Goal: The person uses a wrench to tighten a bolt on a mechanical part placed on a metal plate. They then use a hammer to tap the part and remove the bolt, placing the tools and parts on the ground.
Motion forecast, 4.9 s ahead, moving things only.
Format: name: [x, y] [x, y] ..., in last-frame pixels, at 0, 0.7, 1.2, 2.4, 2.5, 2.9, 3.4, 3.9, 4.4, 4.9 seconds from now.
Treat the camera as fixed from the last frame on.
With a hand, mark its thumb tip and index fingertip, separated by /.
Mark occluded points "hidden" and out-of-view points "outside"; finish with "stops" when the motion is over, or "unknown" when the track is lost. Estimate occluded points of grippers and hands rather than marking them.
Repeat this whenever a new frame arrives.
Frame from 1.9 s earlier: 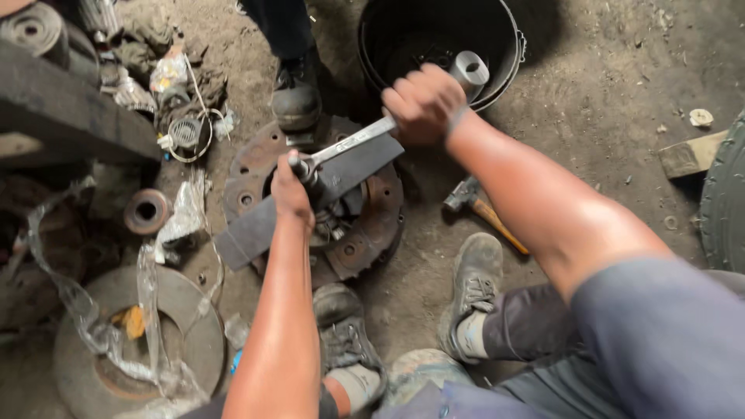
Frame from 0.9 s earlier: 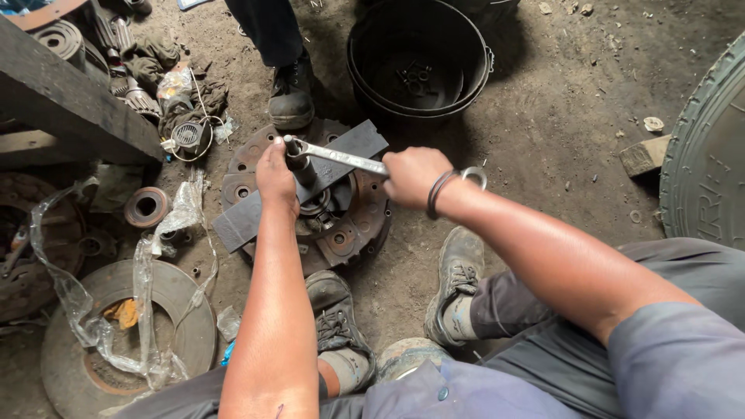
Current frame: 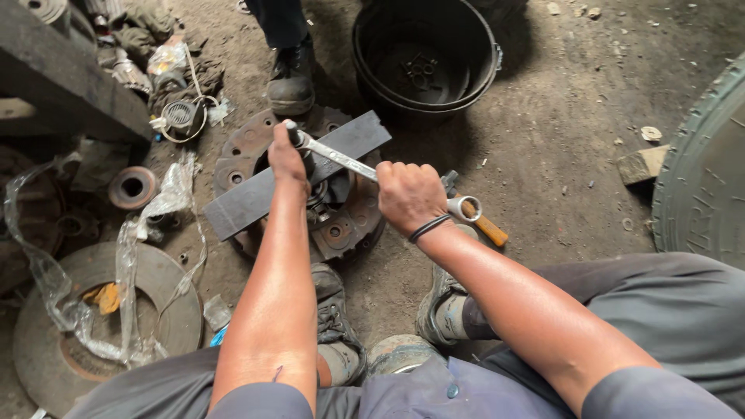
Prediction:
silver double-ended ring wrench: [370, 173] [367, 97] [381, 125] [380, 183] [378, 182] [376, 148] [367, 78] [379, 122] [375, 175] [376, 175]
left hand: [280, 122]/[298, 130] [291, 125]/[310, 137] [286, 113]/[307, 115] [282, 122]/[299, 135] [279, 121]/[300, 129] [274, 119]/[292, 127] [276, 111]/[301, 124] [274, 122]/[300, 126] [279, 127]/[294, 131] [281, 124]/[298, 122]
right hand: [386, 178]/[389, 183] [369, 80]/[387, 76] [396, 127]/[401, 124] [399, 196]/[406, 198] [392, 192]/[400, 195] [392, 137]/[404, 158] [369, 59]/[384, 56] [392, 123]/[397, 117] [376, 188]/[393, 186] [396, 187]/[398, 185]

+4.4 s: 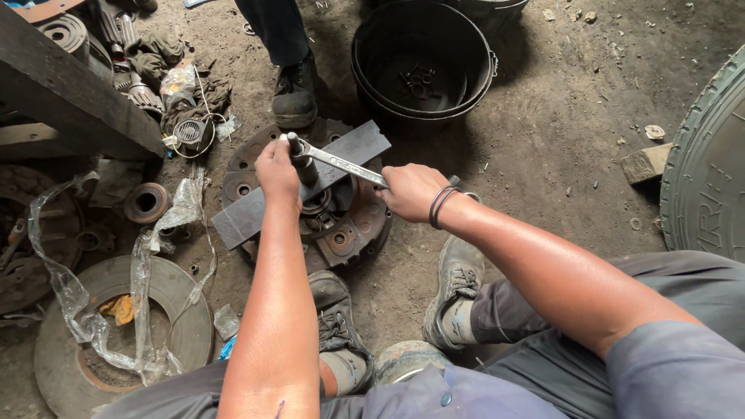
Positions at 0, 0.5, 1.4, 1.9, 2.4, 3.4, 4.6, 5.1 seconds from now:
silver double-ended ring wrench: [375, 178] [376, 178] [374, 109] [356, 89] [388, 145] [377, 165] [384, 136] [377, 200]
right hand: [376, 191]/[393, 189] [396, 189]/[398, 187] [379, 89]/[395, 93] [357, 70]/[369, 68] [409, 157]/[417, 148] [398, 172]/[404, 173] [405, 148]/[409, 142] [380, 224]/[396, 211]

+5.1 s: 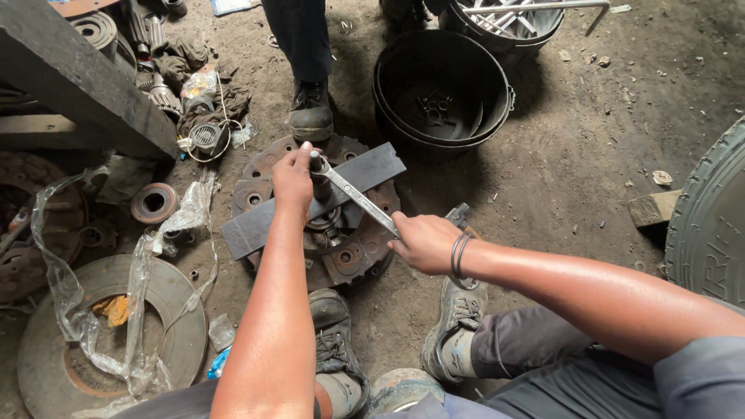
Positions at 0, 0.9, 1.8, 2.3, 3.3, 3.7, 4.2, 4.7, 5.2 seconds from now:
silver double-ended ring wrench: [387, 221] [396, 213] [406, 132] [381, 245] [393, 209] [383, 201] [385, 137] [386, 135] [380, 211]
left hand: [308, 145]/[320, 152] [302, 153]/[319, 160] [290, 139]/[322, 148] [298, 150]/[318, 151] [300, 149]/[318, 162] [296, 146]/[314, 156] [297, 162]/[314, 164] [289, 146]/[318, 149] [298, 153]/[310, 158]
right hand: [387, 245]/[404, 233] [434, 238]/[418, 216] [455, 115]/[455, 110] [414, 292]/[419, 283] [428, 231]/[413, 202] [400, 204]/[401, 207] [388, 128]/[402, 123] [404, 132]/[404, 130] [381, 228]/[396, 221]

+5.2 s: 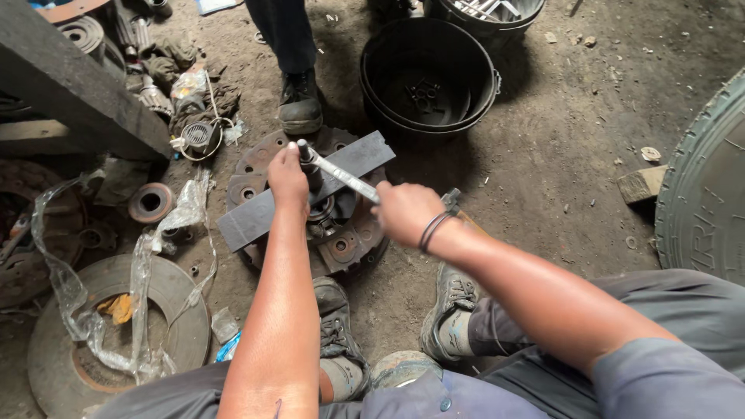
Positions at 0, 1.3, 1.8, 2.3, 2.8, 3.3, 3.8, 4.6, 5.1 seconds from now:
silver double-ended ring wrench: [372, 193] [367, 104] [373, 113] [381, 179] [381, 177] [381, 161] [369, 108] [382, 181] [379, 182]
right hand: [374, 210]/[389, 203] [369, 88]/[383, 85] [387, 108]/[392, 107] [380, 195]/[395, 189] [391, 185]/[398, 185] [391, 157]/[396, 166] [367, 93]/[380, 92] [386, 195]/[394, 189] [395, 188]/[398, 187]

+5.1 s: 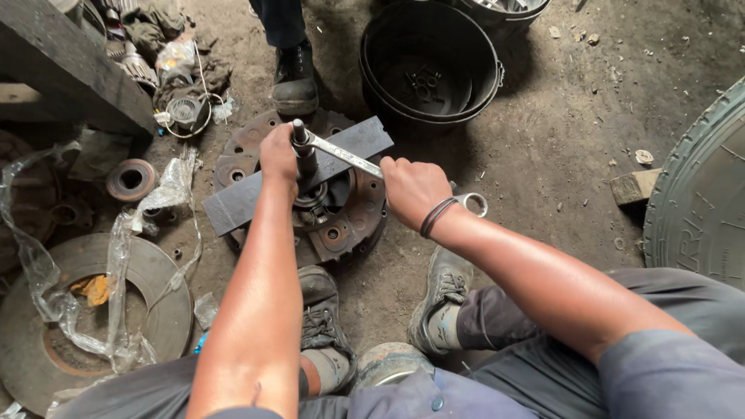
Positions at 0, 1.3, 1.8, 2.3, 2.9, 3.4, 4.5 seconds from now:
silver double-ended ring wrench: [376, 170] [363, 86] [374, 175] [385, 160] [368, 81] [372, 88] [384, 166]
left hand: [289, 124]/[301, 128] [272, 115]/[297, 114] [285, 117]/[292, 124] [286, 122]/[302, 132] [292, 120]/[312, 126] [285, 116]/[312, 122] [287, 127]/[305, 132]
right hand: [392, 177]/[395, 176] [367, 77]/[381, 77] [384, 190]/[392, 181] [403, 165]/[406, 162] [370, 59]/[384, 55] [379, 94]/[382, 80] [400, 173]/[406, 169]

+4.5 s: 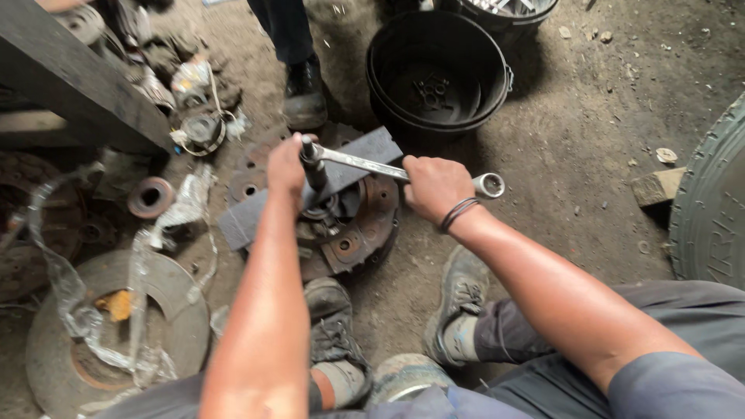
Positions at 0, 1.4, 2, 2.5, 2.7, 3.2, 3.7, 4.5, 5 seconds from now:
silver double-ended ring wrench: [396, 172] [382, 95] [391, 184] [390, 172] [384, 170] [383, 90] [378, 91] [385, 171] [385, 168]
left hand: [299, 136]/[316, 140] [285, 119]/[307, 129] [295, 125]/[309, 133] [298, 125]/[316, 138] [293, 127]/[312, 135] [299, 128]/[315, 134] [283, 113]/[305, 115] [297, 120]/[308, 133] [299, 116]/[313, 131]
right hand: [412, 179]/[417, 175] [393, 83]/[401, 85] [403, 196]/[414, 191] [404, 189]/[410, 187] [398, 177]/[403, 180] [389, 85]/[399, 79] [406, 94]/[405, 96] [401, 180]/[405, 180] [403, 166]/[407, 178]

